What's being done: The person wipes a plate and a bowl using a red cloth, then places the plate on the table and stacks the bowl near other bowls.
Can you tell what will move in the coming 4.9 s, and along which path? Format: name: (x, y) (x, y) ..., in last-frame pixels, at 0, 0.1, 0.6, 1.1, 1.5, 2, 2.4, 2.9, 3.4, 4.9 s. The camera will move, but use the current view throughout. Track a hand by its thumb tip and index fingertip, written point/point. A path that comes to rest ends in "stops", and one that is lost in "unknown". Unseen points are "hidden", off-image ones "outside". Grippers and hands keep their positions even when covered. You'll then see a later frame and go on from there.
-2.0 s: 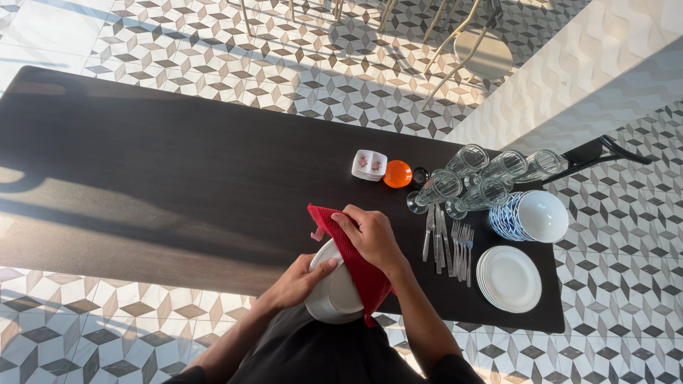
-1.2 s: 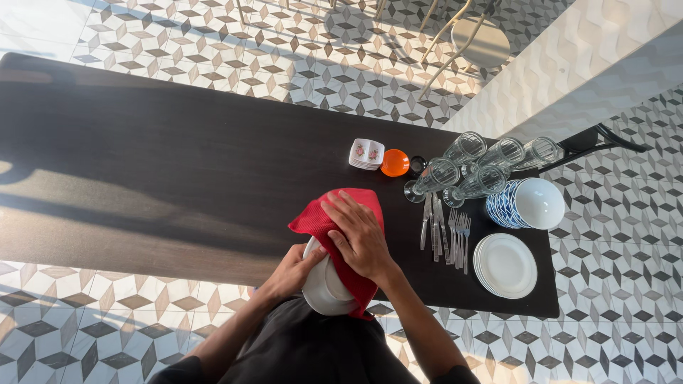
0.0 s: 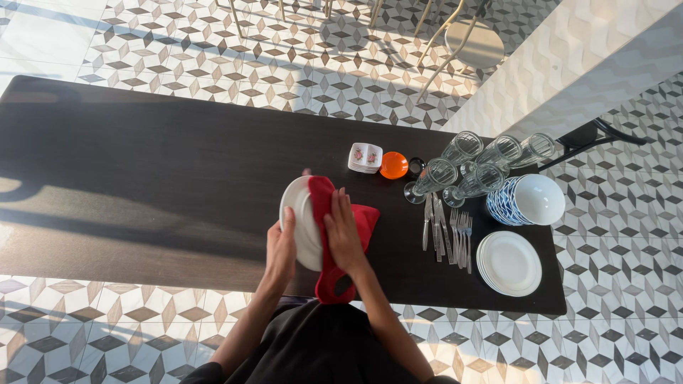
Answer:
white dinner plate: (308, 224) (304, 223) (302, 212) (312, 212) (310, 219) (299, 203) (322, 228) (328, 218) (328, 218) (371, 249)
red cloth: (339, 237) (323, 234) (329, 228) (344, 216) (317, 214) (313, 217) (341, 231) (337, 201) (341, 225) (383, 207)
left hand: (287, 211)/(308, 217) (278, 208)/(302, 214) (273, 208)/(297, 210) (282, 211)/(303, 210) (283, 209)/(306, 222) (267, 213)/(294, 211) (303, 223)/(325, 231) (297, 212)/(326, 219) (302, 207)/(328, 209) (326, 227)/(357, 229)
right hand: (325, 216)/(334, 191) (312, 240)/(319, 210) (325, 211)/(336, 186) (328, 180)/(329, 155) (295, 203)/(297, 175) (288, 228)/(291, 195) (317, 170)/(312, 162) (311, 206)/(315, 170) (319, 215)/(337, 180) (433, 196)/(413, 217)

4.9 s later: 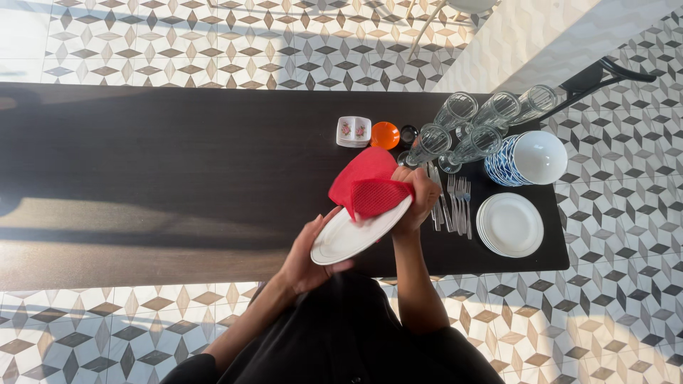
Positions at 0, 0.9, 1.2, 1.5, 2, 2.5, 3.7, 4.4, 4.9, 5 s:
white dinner plate: (361, 230) (295, 212) (302, 218) (292, 215) (305, 214) (275, 194) (272, 205) (263, 204) (249, 192) (256, 198)
red cloth: (368, 187) (351, 234) (361, 240) (360, 229) (327, 208) (295, 202) (282, 196) (272, 192) (266, 188) (270, 187)
left hand: (311, 212)/(345, 208) (280, 236)/(289, 225) (285, 237)/(295, 225) (277, 235)/(286, 221) (280, 219)/(294, 209) (235, 202)/(261, 189) (222, 206)/(256, 194) (211, 207)/(253, 193) (209, 197)/(252, 188) (210, 194)/(247, 186)
right hand: (420, 171)/(401, 194) (353, 233)/(355, 219) (334, 241)/(339, 215) (372, 225)/(369, 224) (292, 221)/(290, 190) (265, 228)/(258, 200) (252, 233)/(239, 204) (237, 234)/(232, 201) (252, 226)/(245, 190) (243, 230)/(232, 202)

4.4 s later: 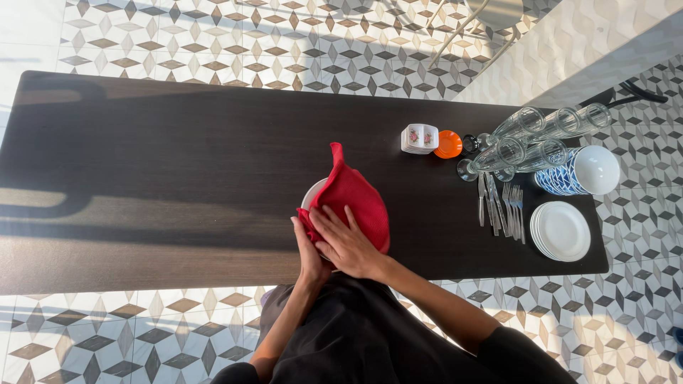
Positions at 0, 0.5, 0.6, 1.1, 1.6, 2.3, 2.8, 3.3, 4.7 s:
white dinner plate: (336, 219) (324, 207) (331, 212) (327, 189) (335, 180) (376, 196) (394, 205) (391, 205) (397, 204)
red cloth: (350, 208) (344, 204) (346, 202) (346, 193) (354, 190) (391, 200) (414, 209) (403, 204) (414, 198)
left hand: (290, 220)/(323, 207) (290, 210)/(324, 202) (293, 208)/(319, 200) (287, 192)/(315, 187) (298, 185)/(321, 174) (345, 200)/(359, 187) (362, 208)/(371, 191) (363, 208)/(366, 196) (363, 207)/(377, 194)
right hand: (316, 248)/(310, 215) (329, 240)/(324, 205) (317, 243)/(309, 216) (315, 223)/(314, 195) (334, 209)/(335, 182) (375, 225)/(370, 199) (384, 200)/(388, 173) (371, 212)/(360, 188) (384, 225)/(378, 202)

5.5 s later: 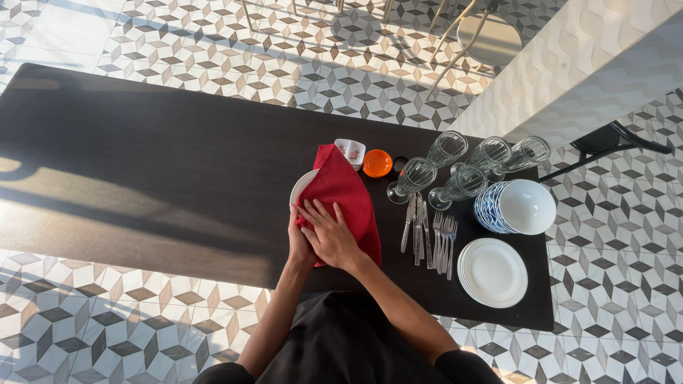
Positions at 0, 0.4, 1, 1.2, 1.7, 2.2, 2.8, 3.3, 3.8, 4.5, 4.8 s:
white dinner plate: (326, 208) (329, 217) (327, 227) (314, 228) (290, 213) (268, 207) (285, 226) (275, 226) (276, 238) (166, 224) (94, 192)
red cloth: (340, 206) (351, 212) (340, 225) (336, 228) (318, 224) (314, 227) (332, 247) (338, 247) (334, 226) stops
left hand: (289, 205)/(312, 195) (297, 213)/(319, 204) (291, 222)/(312, 219) (284, 220)/(306, 216) (252, 197)/(284, 198) (230, 199)/(263, 196) (247, 212)/(278, 218) (234, 215)/(260, 214) (243, 232)/(259, 234) (136, 238)/(140, 233) (68, 209)/(65, 204)
right hand: (304, 228)/(301, 207) (319, 204)/(323, 180) (305, 233)/(304, 211) (300, 216)/(305, 192) (263, 224)/(269, 199) (270, 220)/(285, 198) (334, 205)/(341, 209) (352, 208)/(376, 203) (305, 236)/(306, 223) (187, 209)/(193, 202) (114, 177)/(122, 174)

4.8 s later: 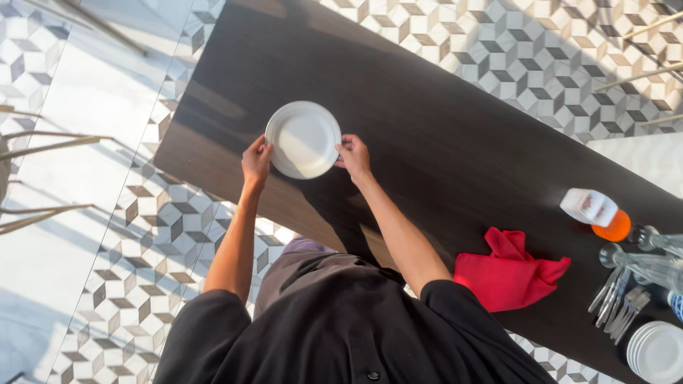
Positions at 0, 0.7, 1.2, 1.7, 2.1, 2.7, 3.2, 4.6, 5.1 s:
white dinner plate: (303, 140) (281, 91) (290, 81) (323, 127) stops
left hand: (272, 145)/(265, 134) (257, 105)/(253, 99) (266, 95)/(261, 88) (258, 122)/(256, 122) (388, 226)/(392, 238) (456, 305)/(467, 289) (465, 290)/(465, 288) (664, 336)/(682, 317) outside
right hand: (336, 141)/(339, 136) (310, 96)/(315, 93) (316, 84)/(320, 77) (335, 99)/(341, 93) (403, 225)/(388, 230) (468, 303)/(454, 291) (485, 319)/(474, 303) outside outside

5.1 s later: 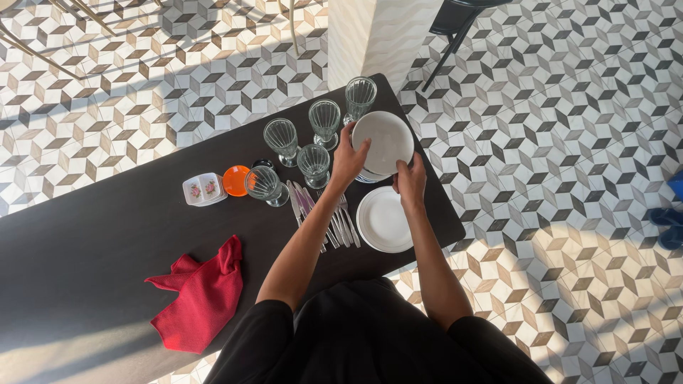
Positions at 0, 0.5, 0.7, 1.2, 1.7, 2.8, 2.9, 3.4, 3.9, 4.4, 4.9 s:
red cloth: (202, 297) (202, 297) (202, 297) (222, 281) (155, 283) (145, 329) (138, 333) (151, 334) (173, 332) (170, 338) (213, 326)
blue and white patterned bowl: (382, 143) (299, 181) (223, 230) (125, 312) (130, 311) (124, 368) (126, 367) (129, 368) (130, 368) (120, 380) (139, 372)
left hand: (368, 142)/(356, 122) (265, 186)/(266, 164) (196, 237)/(205, 217) (91, 331)/(127, 304) (105, 328)/(150, 309) (96, 353)/(127, 352) (87, 353)/(121, 347) (95, 353)/(130, 353) (93, 350)/(125, 348) (95, 353)/(118, 359) (99, 351)/(129, 354)
right hand: (398, 160)/(399, 150) (326, 194)/(329, 177) (248, 227)/(252, 207) (209, 250)/(234, 237) (132, 324)/(110, 308) (80, 376)/(66, 350) outside/(52, 371) (80, 367)/(73, 349) (80, 353)/(84, 336) (71, 378)/(87, 348) (108, 329)/(134, 339)

